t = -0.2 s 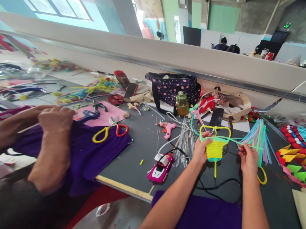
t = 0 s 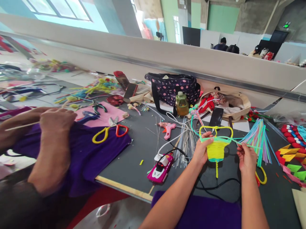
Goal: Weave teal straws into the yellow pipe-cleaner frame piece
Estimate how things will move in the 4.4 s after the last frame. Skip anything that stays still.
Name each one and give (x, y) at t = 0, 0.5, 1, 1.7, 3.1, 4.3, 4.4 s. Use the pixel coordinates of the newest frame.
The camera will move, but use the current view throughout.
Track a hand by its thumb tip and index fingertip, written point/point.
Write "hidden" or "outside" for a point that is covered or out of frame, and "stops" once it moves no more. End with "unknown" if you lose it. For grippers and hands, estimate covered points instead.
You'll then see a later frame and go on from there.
teal pipe-cleaner strand: (229, 140) (225, 141) (225, 142) (224, 141) (222, 142) stops
left hand: (213, 140)/(210, 133) (216, 141)/(213, 138) (213, 137)/(208, 135) (216, 140)/(216, 139) (215, 140)/(214, 141) (215, 140)/(217, 138) (215, 140)/(219, 139)
right hand: (242, 144)/(242, 145) (236, 143)/(238, 144) (236, 143)/(238, 144) (238, 143)/(240, 144) (234, 145)/(233, 143) (229, 145)/(228, 144) (228, 145)/(227, 143)

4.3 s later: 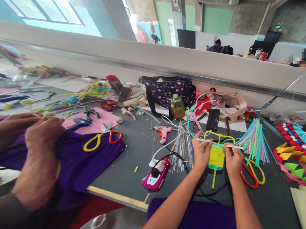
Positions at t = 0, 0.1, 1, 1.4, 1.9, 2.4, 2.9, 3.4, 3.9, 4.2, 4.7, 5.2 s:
left hand: (211, 142)/(214, 141) (212, 143)/(215, 141) (215, 148)/(219, 146) (216, 145)/(220, 145) (208, 139)/(210, 140) (206, 139)/(209, 138) (207, 139)/(209, 138) (209, 140)/(207, 141) (207, 139)/(204, 141) (207, 139)/(205, 141) (207, 138)/(204, 141) (206, 138)/(203, 141)
right hand: (226, 147)/(225, 145) (225, 147)/(224, 145) (220, 146)/(219, 143) (221, 146)/(219, 145) (225, 144)/(224, 145) (229, 144)/(228, 145) (231, 145)/(231, 145) (236, 144)/(237, 146) stops

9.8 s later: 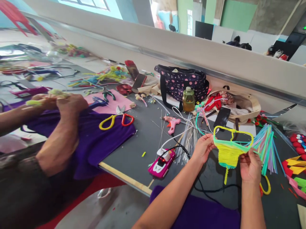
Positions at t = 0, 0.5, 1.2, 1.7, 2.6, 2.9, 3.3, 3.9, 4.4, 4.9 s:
right hand: (249, 149)/(250, 151) (248, 148)/(249, 151) (247, 149)/(248, 150) (248, 149)/(248, 151) (247, 150)/(247, 152) (247, 148)/(246, 151) (249, 147)/(247, 148) (245, 148)/(244, 147) (243, 148)/(243, 148) (243, 148)/(242, 149)

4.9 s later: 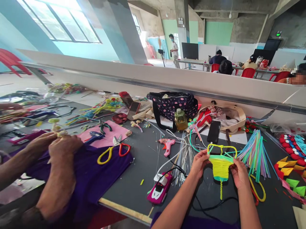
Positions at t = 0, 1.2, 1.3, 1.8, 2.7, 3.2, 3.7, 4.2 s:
yellow woven pipe-cleaner frame: (221, 167) (221, 170) (219, 173) (215, 175) (221, 173) (216, 170) (215, 167) (216, 171)
teal pipe-cleaner strand: (221, 158) (219, 160) (216, 161) (216, 158) (223, 168) (222, 164) (217, 162) (216, 168)
left hand: (210, 156)/(209, 151) (214, 157)/(212, 151) (215, 159)/(213, 153) (213, 157)/(210, 152) (221, 162)/(220, 152) (216, 154)/(215, 149) (213, 152)/(214, 148) (217, 161)/(221, 158)
right hand: (234, 159)/(234, 161) (227, 159)/(227, 157) (219, 156)/(218, 154) (215, 155)/(216, 157) (220, 147)/(224, 150) (223, 148)/(221, 148) (220, 153)/(220, 156) (222, 150)/(222, 154)

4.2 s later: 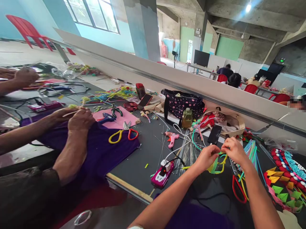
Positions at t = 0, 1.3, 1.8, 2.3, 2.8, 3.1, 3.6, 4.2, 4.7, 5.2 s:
yellow woven pipe-cleaner frame: (215, 164) (213, 166) (213, 166) (213, 167) (212, 166) (211, 167) (210, 167) (210, 169) (211, 168) (212, 171)
left hand: (217, 156)/(221, 153) (215, 151)/(217, 150) (215, 154)/(219, 153) (217, 151)/(216, 149) (215, 152)/(218, 149) (214, 151)/(217, 150) (215, 152)/(217, 150) (216, 152)/(218, 150) (216, 151)/(220, 151) (218, 153)/(221, 152)

